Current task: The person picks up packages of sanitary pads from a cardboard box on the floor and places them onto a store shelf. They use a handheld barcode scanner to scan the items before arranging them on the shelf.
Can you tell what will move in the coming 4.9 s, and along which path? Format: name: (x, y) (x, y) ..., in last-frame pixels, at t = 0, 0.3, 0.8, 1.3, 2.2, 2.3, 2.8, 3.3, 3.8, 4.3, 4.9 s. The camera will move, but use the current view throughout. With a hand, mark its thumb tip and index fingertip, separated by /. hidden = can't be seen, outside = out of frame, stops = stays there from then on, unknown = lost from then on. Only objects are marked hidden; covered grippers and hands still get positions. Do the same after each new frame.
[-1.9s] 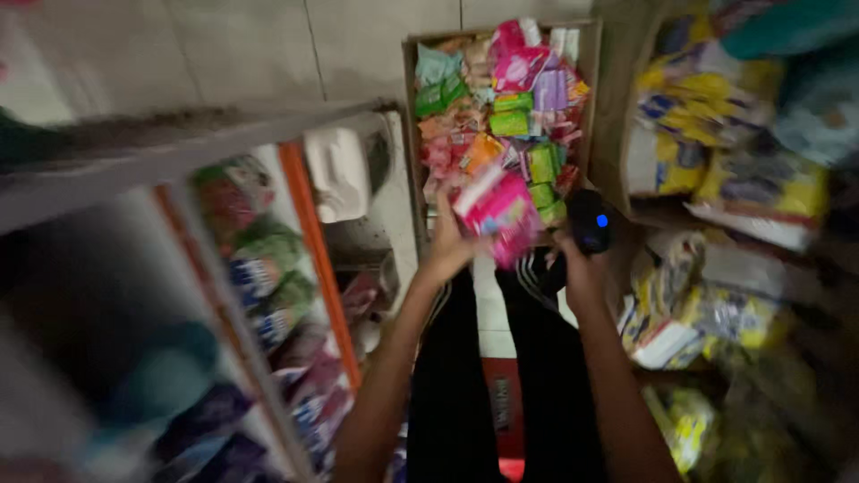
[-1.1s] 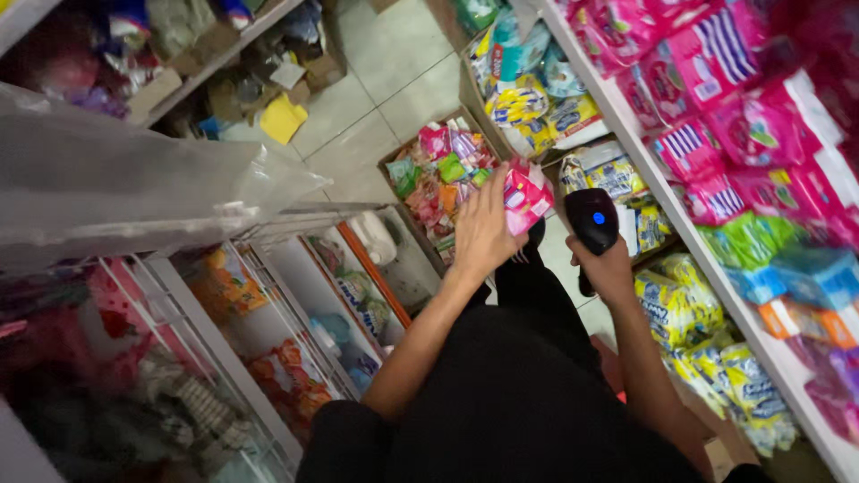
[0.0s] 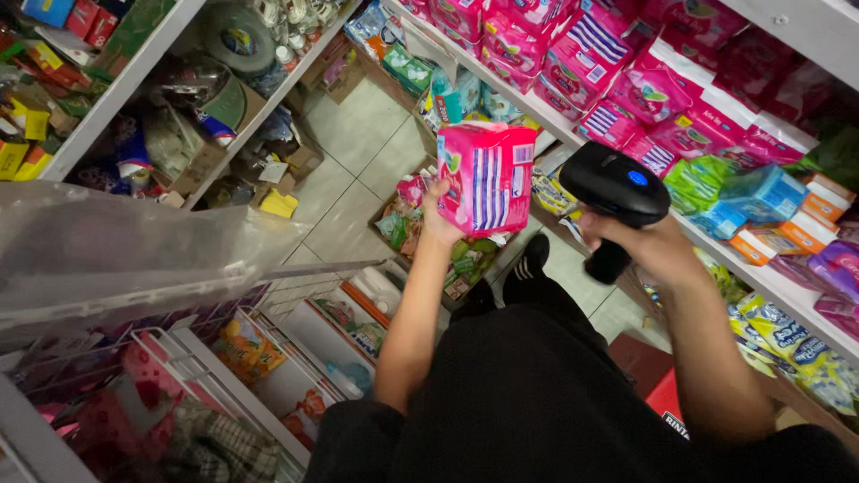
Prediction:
pink sanitary pad pack: (486, 178) (487, 179) (531, 196) (524, 201) (513, 208) (523, 205) (542, 158) (609, 23) (630, 24) stops
black handheld barcode scanner: (615, 190) (611, 214) (594, 213) (606, 228) (613, 214) (595, 219) (598, 210) (642, 208) (564, 203) (479, 205) (498, 193)
left hand: (445, 184)/(468, 161) (455, 179)/(478, 157) (525, 201)/(491, 165) (505, 211)/(482, 177) (489, 226)/(498, 195) (507, 229)/(494, 194) (539, 164)/(507, 147) (612, 35)/(560, 37) (486, 167)/(491, 174) (454, 226)/(447, 225) (434, 190)/(417, 190)
right hand: (583, 223)/(585, 209) (580, 239)/(578, 226) (562, 228)/(563, 218) (566, 239)/(589, 203) (602, 220)/(590, 211) (572, 239)/(578, 215) (562, 215)/(607, 177) (604, 214)/(619, 208) (545, 225)/(558, 225) (474, 220)/(478, 214) (489, 205)/(497, 198)

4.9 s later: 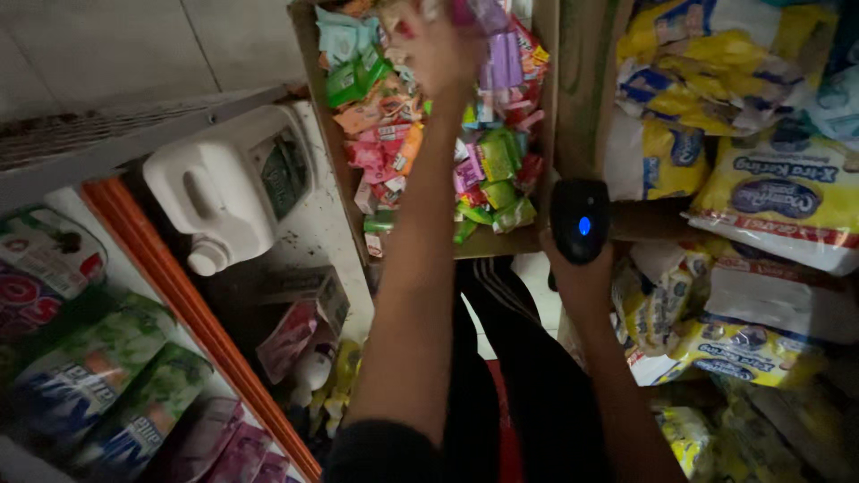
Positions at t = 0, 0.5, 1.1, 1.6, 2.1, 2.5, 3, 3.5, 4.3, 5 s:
pink sanitary pad pack with white top: (463, 16) (465, 314) hidden hidden hidden outside outside outside hidden hidden
black handheld barcode scanner: (580, 221) (674, 389) hidden hidden hidden hidden hidden hidden hidden hidden
left hand: (479, 48)/(445, 9) (418, 320)/(375, 223) unknown
right hand: (543, 233)/(567, 219) (550, 302)/(579, 260) outside unknown

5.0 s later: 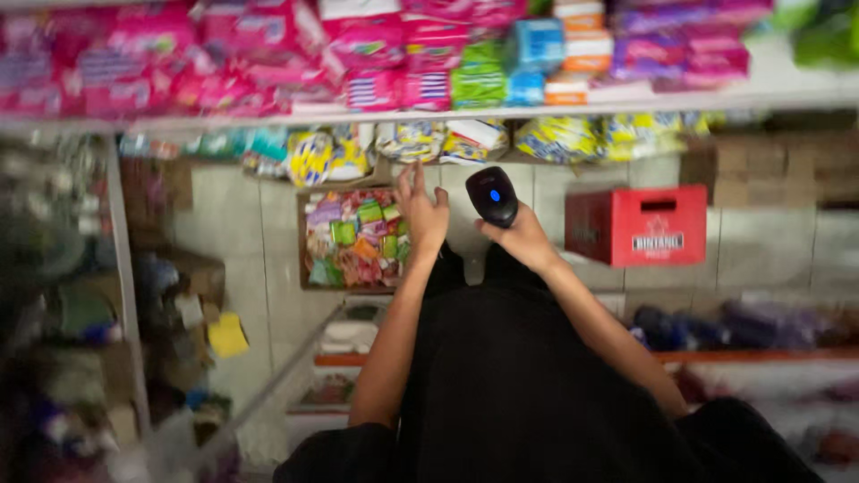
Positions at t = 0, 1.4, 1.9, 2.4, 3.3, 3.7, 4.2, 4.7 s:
black handheld barcode scanner: (493, 197) (474, 346) (427, 396) (341, 433) outside outside stops
checkered cloth: hidden hidden hidden outside (484, 436) (438, 426) (410, 375) (424, 371)
left hand: (439, 192)/(418, 162) (482, 311)/(455, 318) outside outside (503, 421)/(507, 437) (424, 435)/(421, 439) (427, 395)/(428, 392) (441, 358)/(445, 424)
right hand: (479, 224)/(487, 215) (511, 318)/(471, 305) (457, 349)/(419, 348) (359, 388)/(348, 382) outside (386, 410)/(431, 412) (371, 398)/(402, 408) (418, 359)/(414, 373)

